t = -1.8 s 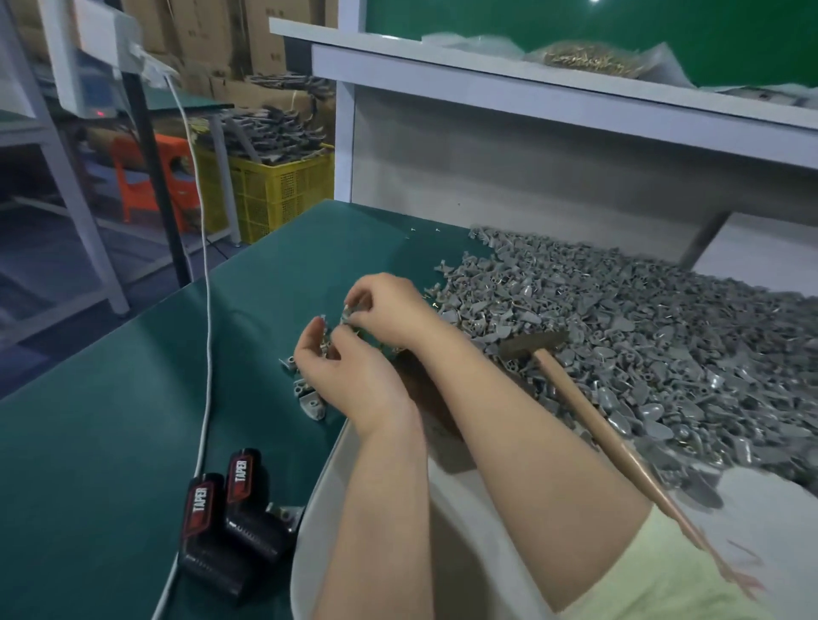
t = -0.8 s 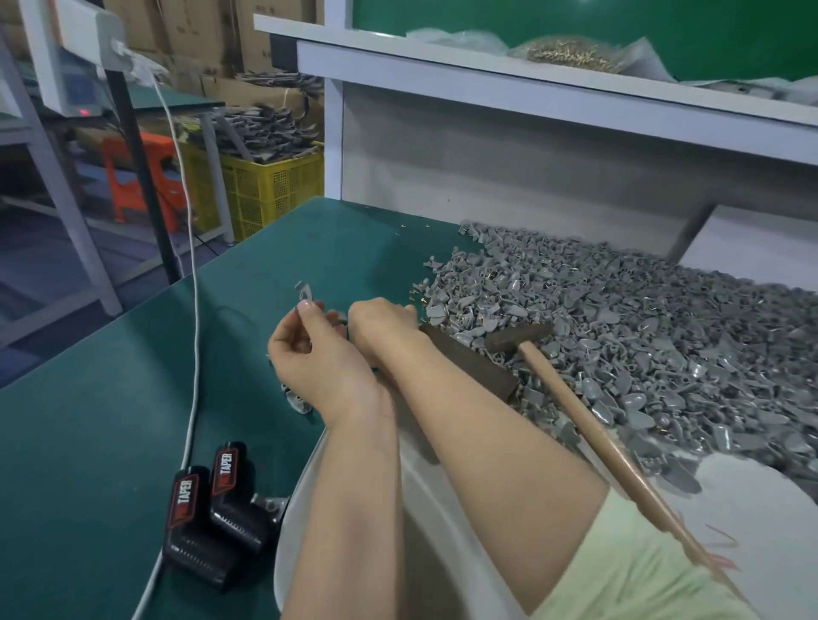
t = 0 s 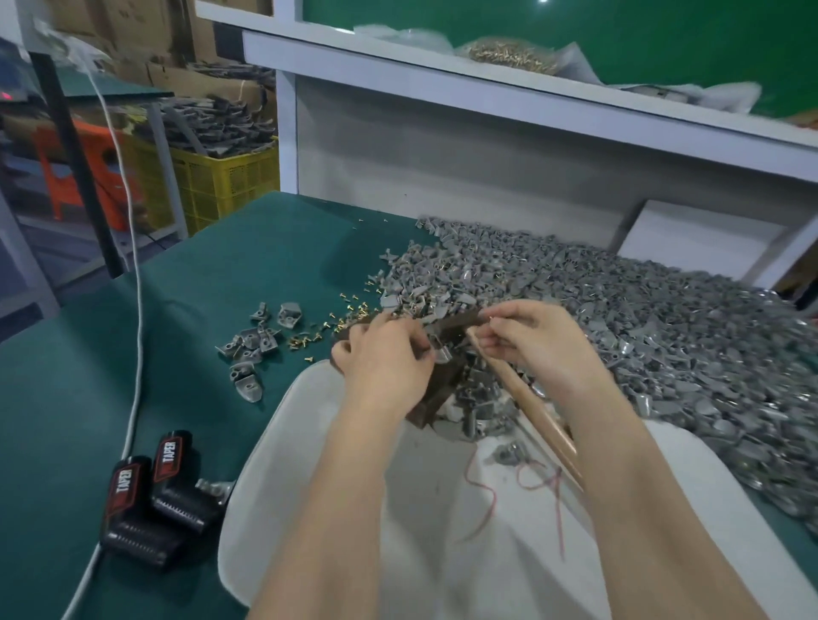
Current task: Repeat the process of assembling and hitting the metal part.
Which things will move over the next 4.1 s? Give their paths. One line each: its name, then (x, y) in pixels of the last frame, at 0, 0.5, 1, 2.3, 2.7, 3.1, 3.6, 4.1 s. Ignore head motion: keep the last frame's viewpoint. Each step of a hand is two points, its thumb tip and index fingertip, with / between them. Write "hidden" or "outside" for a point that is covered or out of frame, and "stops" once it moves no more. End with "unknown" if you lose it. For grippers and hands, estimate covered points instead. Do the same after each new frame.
wooden-handled hammer: (542, 419) (542, 419) (542, 419) (542, 419) (541, 422) (594, 398) (584, 380) (585, 412)
left hand: (430, 340)/(431, 339) (429, 344)/(429, 349) (419, 343)/(424, 351) (420, 344)/(427, 348) (425, 347)/(425, 345) (424, 342)/(432, 348) (415, 344)/(423, 353) (416, 344)/(421, 355)
right hand: (493, 326)/(478, 317) (438, 345)/(435, 347) (438, 342)/(437, 350) (446, 337)/(437, 331) (497, 376)/(504, 379) (523, 342)/(522, 314) (528, 340)/(519, 284) (506, 352)/(479, 298)

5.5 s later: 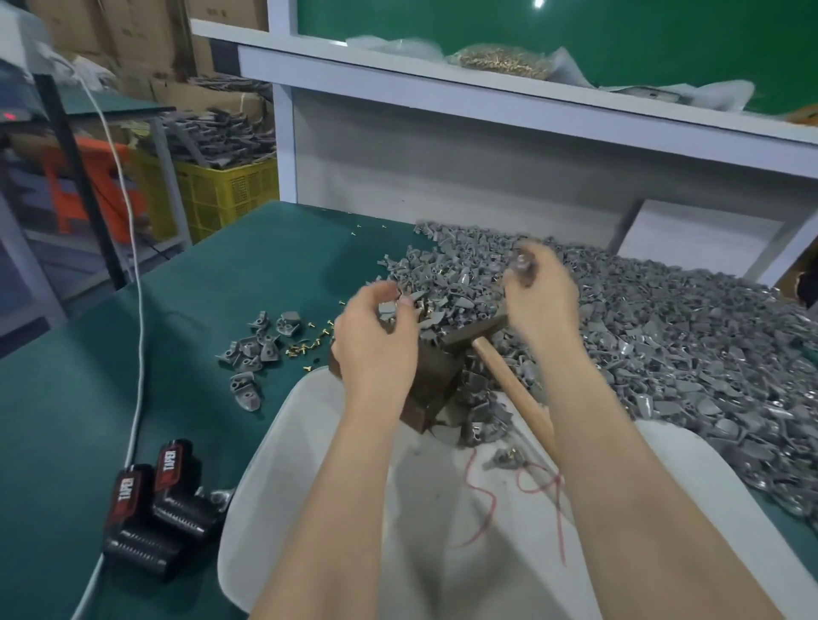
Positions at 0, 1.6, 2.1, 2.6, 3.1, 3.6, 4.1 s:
small grey metal part: hidden (301, 268) (289, 253) (340, 262) (435, 355) (431, 358) (427, 351)
left hand: (402, 294)/(399, 279) (299, 274)/(291, 258) (286, 267)/(280, 259) (332, 267)/(333, 263) (422, 349)/(428, 350) (428, 348)/(425, 352) (409, 349)/(417, 353)
right hand: (501, 271)/(507, 241) (309, 338)/(304, 329) unknown

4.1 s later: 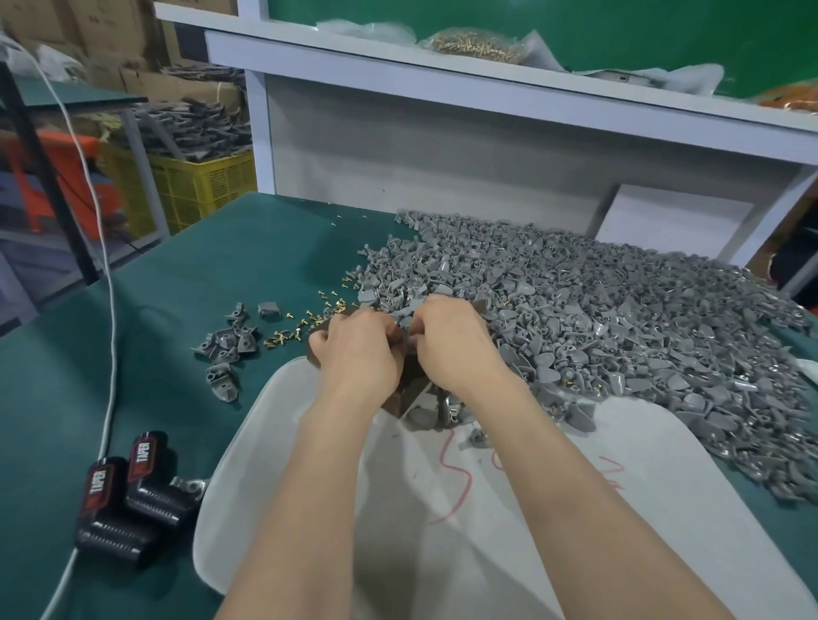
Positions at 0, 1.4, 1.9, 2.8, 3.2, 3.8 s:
wooden-handled hammer: (523, 411) (523, 411) (523, 411) (523, 411) (526, 410) (545, 399)
right hand: (420, 330)/(415, 330) (419, 331)/(414, 335) (418, 336)/(412, 339) (425, 327)/(415, 331) (464, 348)/(481, 350) (478, 357)/(451, 298)

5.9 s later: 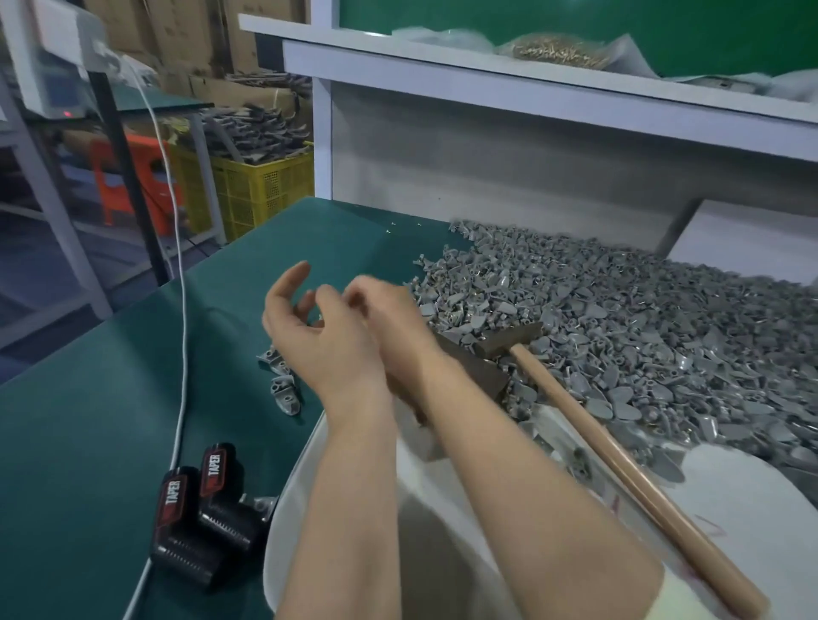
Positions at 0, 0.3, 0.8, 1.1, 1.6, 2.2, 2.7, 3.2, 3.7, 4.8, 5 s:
small grey metal part: hidden (454, 294) (322, 268) (307, 271) (317, 269) (467, 336) (474, 353) (475, 360) (477, 364) stops
left hand: (318, 290)/(308, 261) (442, 291)/(463, 290) (313, 280)/(309, 274) (299, 280)/(295, 281) (307, 279)/(304, 279) (457, 328)/(460, 326) (464, 351)/(469, 351) (468, 348)/(472, 356) (466, 349)/(472, 359) (463, 354)/(475, 364) (463, 355)/(469, 363)
right hand: (354, 308)/(343, 302) (460, 297)/(453, 288) (352, 335)/(346, 333) (324, 322)/(334, 335) (331, 312)/(336, 325) (498, 316)/(484, 307) (487, 349)/(471, 342) (481, 352)/(473, 350) (483, 351)/(481, 357) (538, 381)/(554, 388) (540, 395)/(550, 398)

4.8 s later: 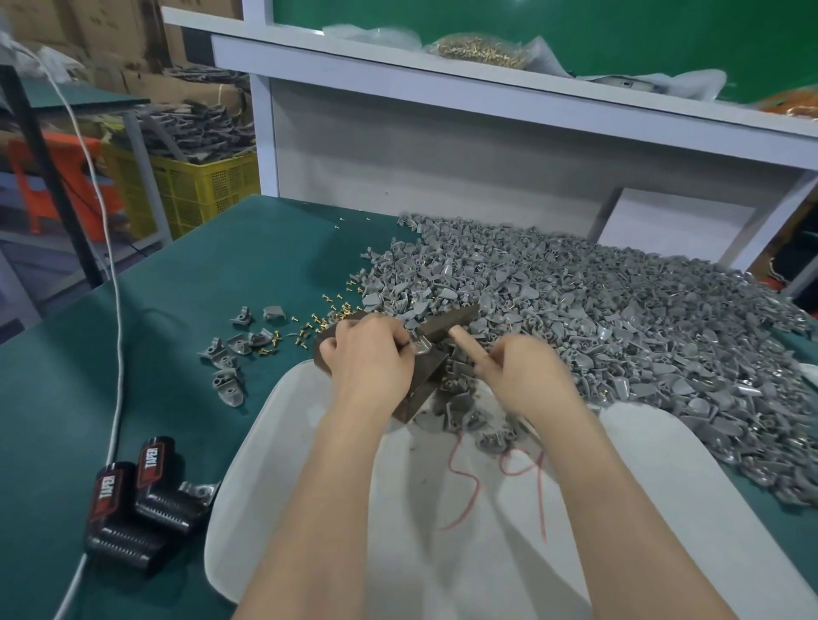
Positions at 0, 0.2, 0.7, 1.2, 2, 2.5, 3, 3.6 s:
wooden-handled hammer: (530, 412) (533, 410) (555, 389) (563, 391) (563, 401) (560, 400) (538, 417) (522, 414)
left hand: (402, 337)/(412, 345) (401, 338)/(406, 344) (400, 337)/(408, 344) (400, 336)/(404, 347) (399, 335)/(406, 345) (396, 335)/(404, 340) (404, 324)/(410, 327) (240, 285)/(225, 258)
right hand: (473, 358)/(489, 363) (476, 371)/(486, 373) (483, 330)/(483, 293) (484, 329)/(473, 282) (481, 338)/(467, 279) (482, 341)/(470, 297) (476, 332)/(488, 306) (319, 301)/(305, 283)

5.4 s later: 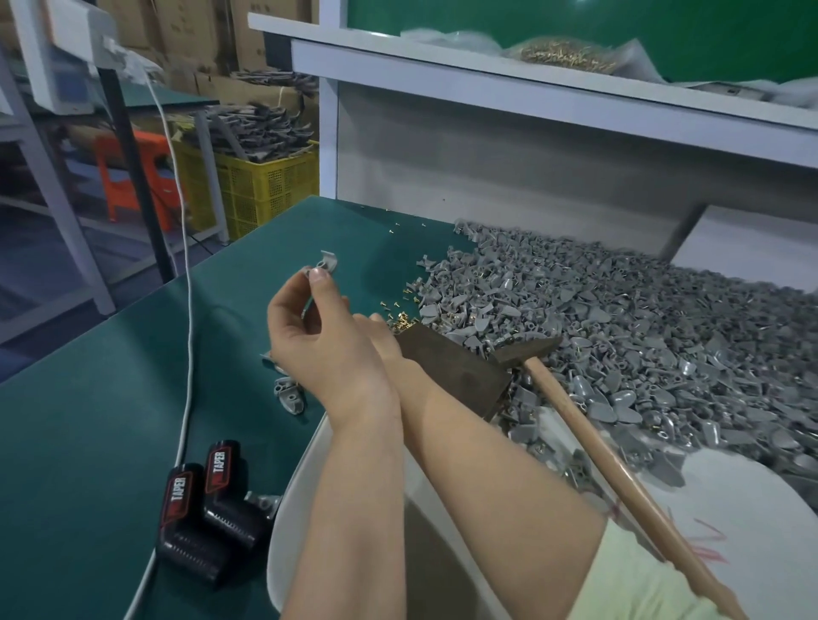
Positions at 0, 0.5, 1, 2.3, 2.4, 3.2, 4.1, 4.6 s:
small grey metal part: (325, 262) (326, 261) (352, 263) (479, 363) (478, 363) hidden (486, 368) (478, 363)
left hand: (311, 274)/(313, 272) (314, 274)/(316, 272) (339, 271)/(338, 267) (467, 352)/(474, 362) (466, 353)/(469, 362) (449, 367)/(467, 372) (467, 355)/(476, 368) (468, 352)/(469, 362)

